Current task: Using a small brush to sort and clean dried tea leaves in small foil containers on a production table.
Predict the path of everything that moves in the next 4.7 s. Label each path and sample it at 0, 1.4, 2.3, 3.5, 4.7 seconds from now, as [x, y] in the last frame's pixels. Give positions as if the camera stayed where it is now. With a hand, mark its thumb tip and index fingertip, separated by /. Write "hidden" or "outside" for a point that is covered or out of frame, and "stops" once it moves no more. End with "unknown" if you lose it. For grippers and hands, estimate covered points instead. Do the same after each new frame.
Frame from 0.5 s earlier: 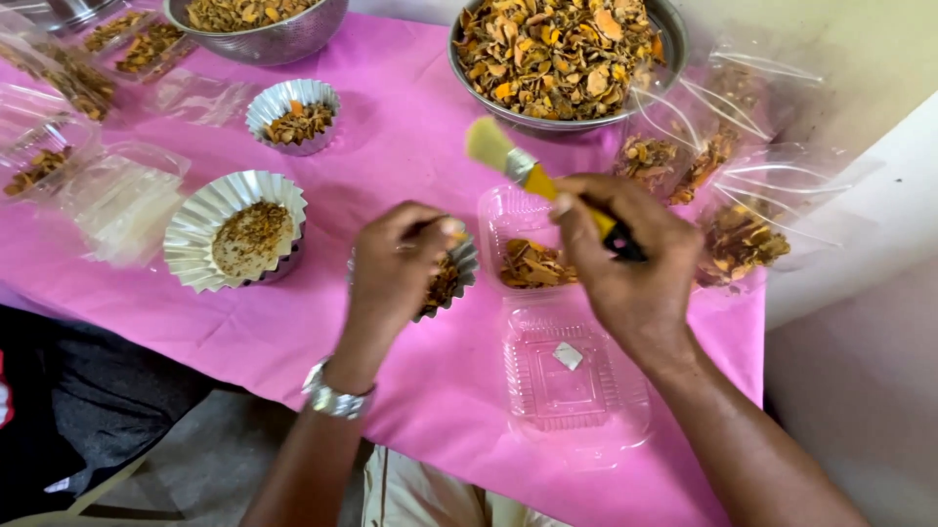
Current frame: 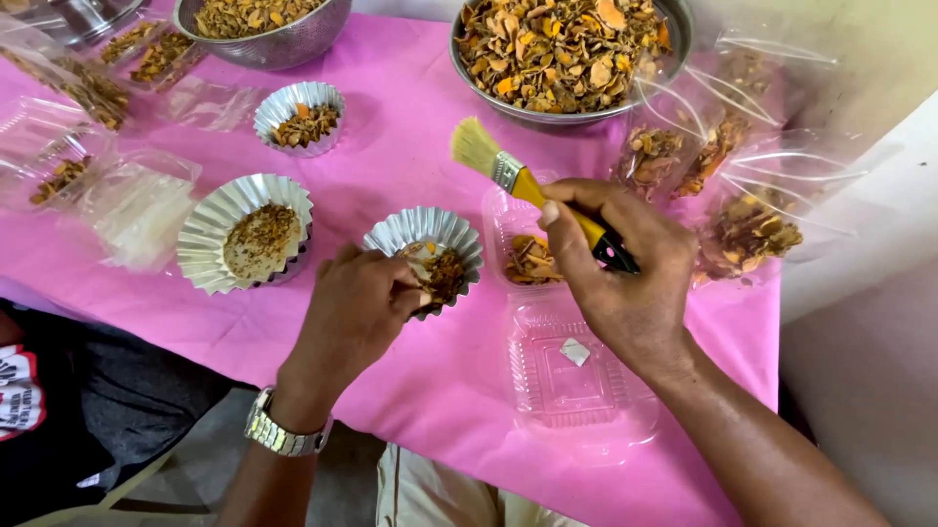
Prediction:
small brush with yellow and black handle: [536, 192] [484, 258] [550, 181] [510, 222] [470, 258]
small dried leaf piece: hidden [400, 256] [428, 250] [409, 247] hidden
left hand: [412, 295]/[412, 293] [391, 261]/[386, 266] [415, 285]/[416, 275] [406, 245]/[403, 267] [399, 231]/[405, 237]
right hand: [551, 208]/[546, 188] [494, 270]/[483, 250] [561, 193]/[557, 178] [521, 229]/[510, 214] [479, 279]/[471, 253]

